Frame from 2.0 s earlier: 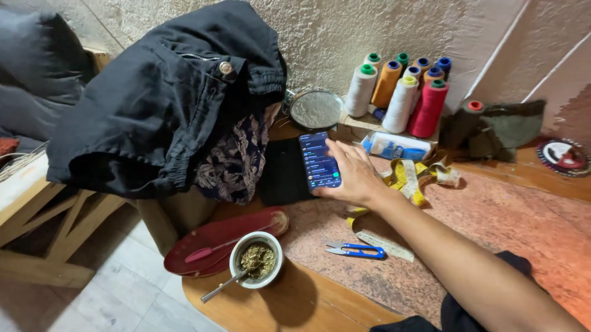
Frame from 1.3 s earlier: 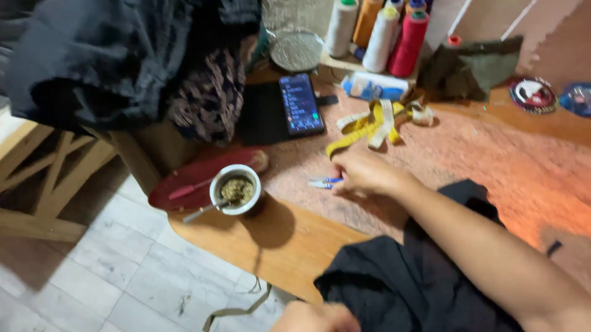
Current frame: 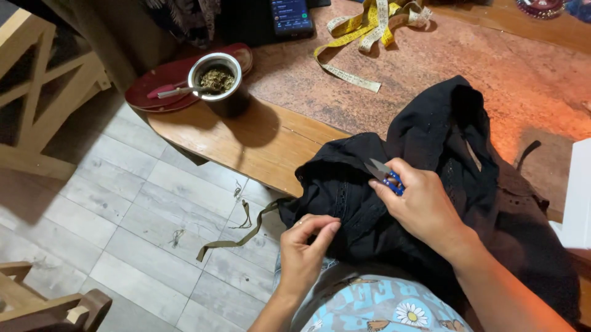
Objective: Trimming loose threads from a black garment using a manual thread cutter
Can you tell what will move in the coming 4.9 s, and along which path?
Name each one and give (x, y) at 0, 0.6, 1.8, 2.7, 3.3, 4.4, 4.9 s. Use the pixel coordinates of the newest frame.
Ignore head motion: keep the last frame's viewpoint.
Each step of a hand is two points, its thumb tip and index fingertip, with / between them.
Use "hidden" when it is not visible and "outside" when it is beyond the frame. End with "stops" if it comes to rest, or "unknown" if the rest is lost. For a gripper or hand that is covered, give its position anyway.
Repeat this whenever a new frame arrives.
blue-handled thread snips: (389, 178) (435, 146) (443, 139) (380, 195) (395, 198) (587, 150) (468, 118)
black embroidered garment: (425, 189) (429, 197) (425, 192) (418, 179) (412, 191) (431, 208) (419, 183)
left hand: (335, 224)/(338, 224) (348, 203)/(345, 209) (257, 230)/(236, 233) (327, 231)/(323, 220) (247, 211)/(257, 210) (371, 224)/(340, 214) (360, 234)/(351, 203)
right hand: (372, 186)/(381, 178) (423, 152)/(423, 150) (425, 143)/(429, 138) (359, 220)/(361, 183) (373, 215)/(380, 188) (535, 141)/(543, 134) (446, 139)/(464, 110)

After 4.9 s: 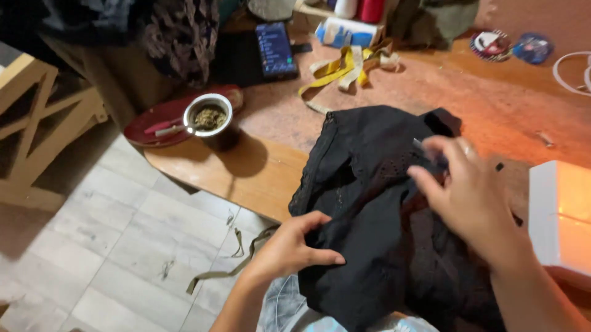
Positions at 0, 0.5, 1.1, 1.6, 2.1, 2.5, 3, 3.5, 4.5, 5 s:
blue-handled thread snips: (431, 154) (398, 256) (347, 238) (348, 260) (345, 261) (351, 260) (371, 268) (372, 278) (376, 273) (370, 278)
black embroidered garment: (397, 212) (390, 206) (387, 205) (388, 206) (388, 203) (385, 205) (379, 205) (380, 208) (382, 211) (388, 214)
left hand: (343, 261)/(334, 232) (325, 259)/(327, 236) (330, 257)/(322, 257) (318, 254)/(321, 251) (319, 257)/(324, 249) (319, 258)/(318, 257) (317, 261)/(312, 263) (320, 267)/(307, 278) (319, 264)/(326, 246) (337, 252)/(333, 244)
right hand: (415, 172)/(427, 147) (380, 283)/(386, 260) (343, 237)/(346, 254) (334, 259)/(338, 267) (332, 260)/(335, 267) (340, 244)/(342, 259) (337, 259)/(339, 255) (339, 265)/(346, 264) (347, 260)/(349, 253) (347, 282)/(337, 269)

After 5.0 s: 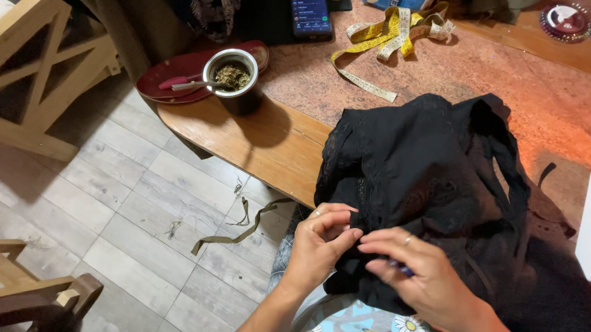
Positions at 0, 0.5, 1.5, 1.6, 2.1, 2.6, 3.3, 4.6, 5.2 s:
blue-handled thread snips: (397, 266) (380, 242) (368, 236) (367, 235) (366, 235) (365, 234) (381, 229) (365, 239) (359, 233)
right hand: (371, 266)/(361, 251) (376, 246)/(372, 243) (369, 241)/(381, 247) (369, 243)/(381, 248) (368, 240)/(382, 248) (367, 240)/(380, 246) (386, 236)/(385, 243) (372, 247)/(371, 255) (362, 240)/(369, 248)

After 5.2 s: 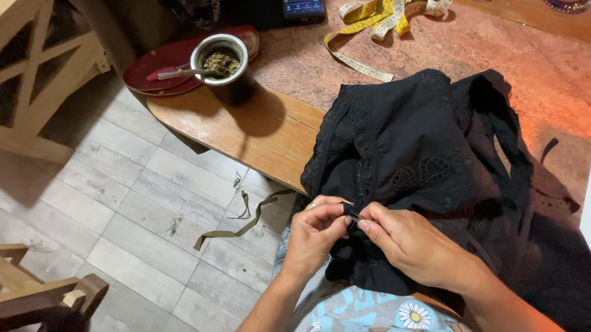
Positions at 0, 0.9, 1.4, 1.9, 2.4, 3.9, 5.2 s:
blue-handled thread snips: (358, 219) (358, 219) (358, 218) (359, 218) (372, 223) (355, 217) (361, 216)

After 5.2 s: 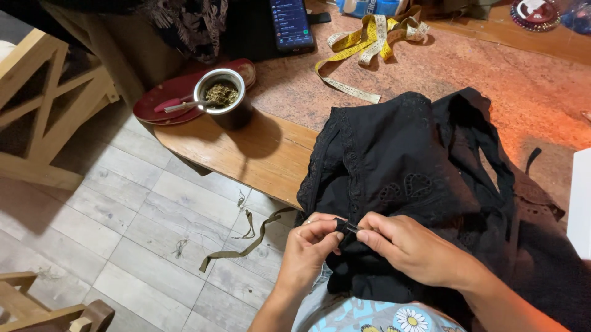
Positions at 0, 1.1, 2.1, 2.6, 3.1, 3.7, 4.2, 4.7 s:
left hand: (343, 234)/(347, 229) (340, 231)/(346, 226) (334, 231)/(339, 223) (335, 230)/(339, 219) (336, 229)/(340, 217) stops

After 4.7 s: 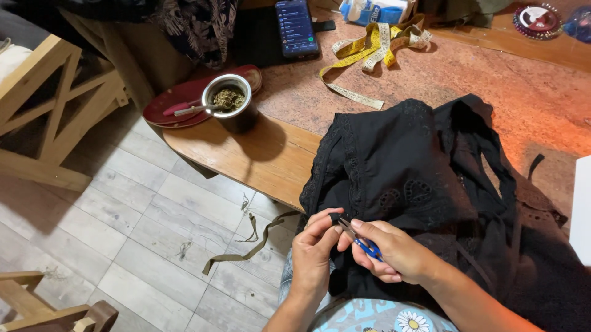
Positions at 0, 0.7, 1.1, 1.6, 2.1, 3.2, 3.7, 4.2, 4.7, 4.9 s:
blue-handled thread snips: (361, 241) (358, 236) (359, 231) (358, 235) (358, 210) (346, 225) stops
left hand: (340, 226)/(345, 219) (339, 226)/(344, 219) (337, 224)/(343, 218) (338, 224)/(342, 218) (334, 222)/(339, 223) (337, 223)/(340, 228) (337, 225)/(341, 228) (339, 225)/(341, 231) (337, 226)/(339, 232) (337, 228)/(337, 235)
right hand: (352, 219)/(342, 246) (353, 216)/(340, 244) (354, 213)/(340, 240) (353, 214)/(336, 241) (366, 219)/(352, 228) (351, 229)/(362, 233) (351, 227)/(362, 233) (350, 227)/(361, 231) (345, 228)/(361, 231) (345, 228)/(360, 235)

